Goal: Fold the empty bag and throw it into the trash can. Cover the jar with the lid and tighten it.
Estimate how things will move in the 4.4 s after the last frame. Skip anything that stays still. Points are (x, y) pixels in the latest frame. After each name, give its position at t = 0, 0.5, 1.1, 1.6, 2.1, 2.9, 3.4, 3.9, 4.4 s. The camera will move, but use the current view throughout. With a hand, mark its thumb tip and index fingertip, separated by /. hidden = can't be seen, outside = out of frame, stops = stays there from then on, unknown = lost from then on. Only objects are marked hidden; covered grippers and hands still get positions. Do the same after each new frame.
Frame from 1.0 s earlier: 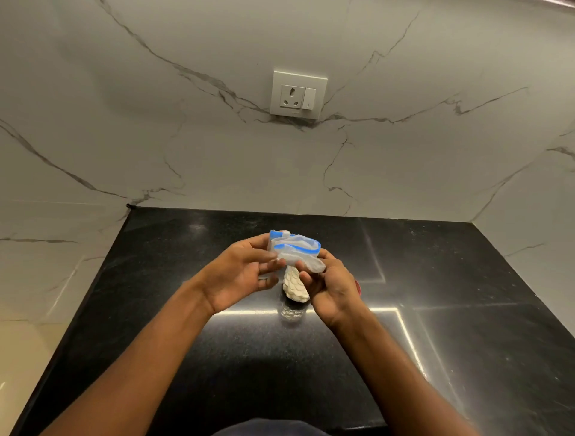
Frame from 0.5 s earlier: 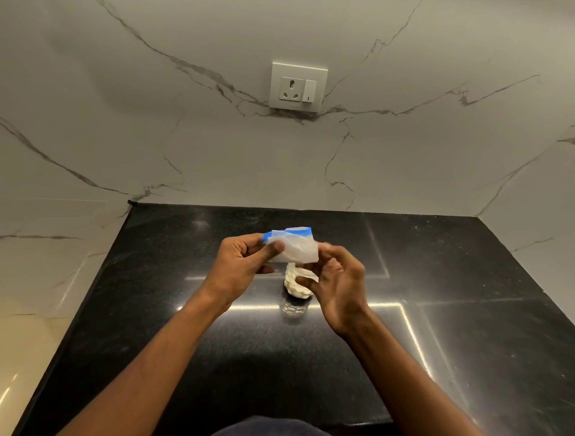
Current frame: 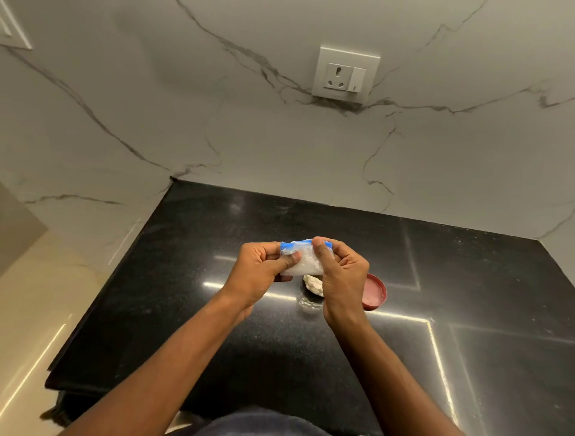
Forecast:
clear zip bag with blue seal: (305, 257) (215, 274) outside (57, 388) (40, 418) hidden hidden hidden hidden
clear textured jar with white contents: (314, 283) (314, 283) (314, 283) (314, 283) (314, 283) (314, 283) (314, 283) (327, 267) (327, 268)
red jar lid: (372, 291) (372, 291) (372, 291) (372, 291) (372, 291) (372, 291) (372, 291) (360, 288) (364, 240)
left hand: (296, 254)/(300, 248) (197, 259)/(196, 260) outside (7, 417)/(8, 415) (18, 432)/(20, 428) outside (268, 329)/(254, 281) (346, 302)/(316, 252) (337, 290)/(317, 258)
right hand: (318, 242)/(315, 240) (241, 275)/(242, 271) outside (69, 397)/(77, 398) (80, 413)/(94, 397) (57, 377)/(76, 348) (329, 329)/(334, 307) (356, 305)/(352, 277) (355, 240)/(373, 232)

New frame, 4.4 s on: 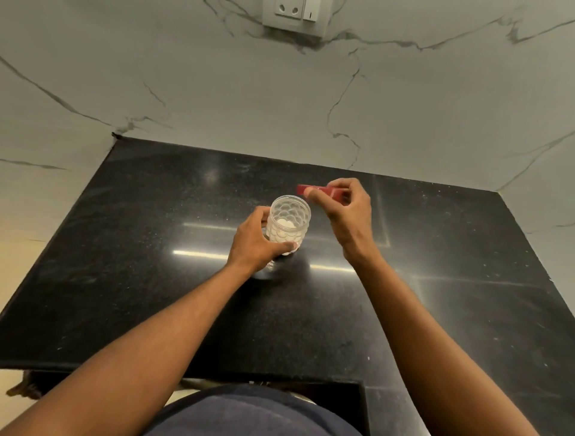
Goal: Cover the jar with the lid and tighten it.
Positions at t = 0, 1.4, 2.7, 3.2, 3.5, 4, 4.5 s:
clear textured jar with white contents: (287, 226) (285, 237) (280, 239) (279, 240) (276, 241) (282, 237) (255, 206)
red jar lid: (323, 193) (289, 217) (285, 219) (282, 217) (282, 218) (287, 213) (259, 177)
left hand: (296, 246)/(276, 215) (295, 246)/(277, 213) (297, 248)/(274, 216) (293, 247)/(272, 218) (294, 246)/(271, 220) (283, 257)/(260, 217) (256, 208)/(242, 183)
right hand: (310, 192)/(331, 184) (267, 200)/(306, 202) (285, 237)/(266, 200) (269, 232)/(270, 194) (267, 229)/(273, 197) (286, 221)/(313, 201) (258, 187)/(268, 182)

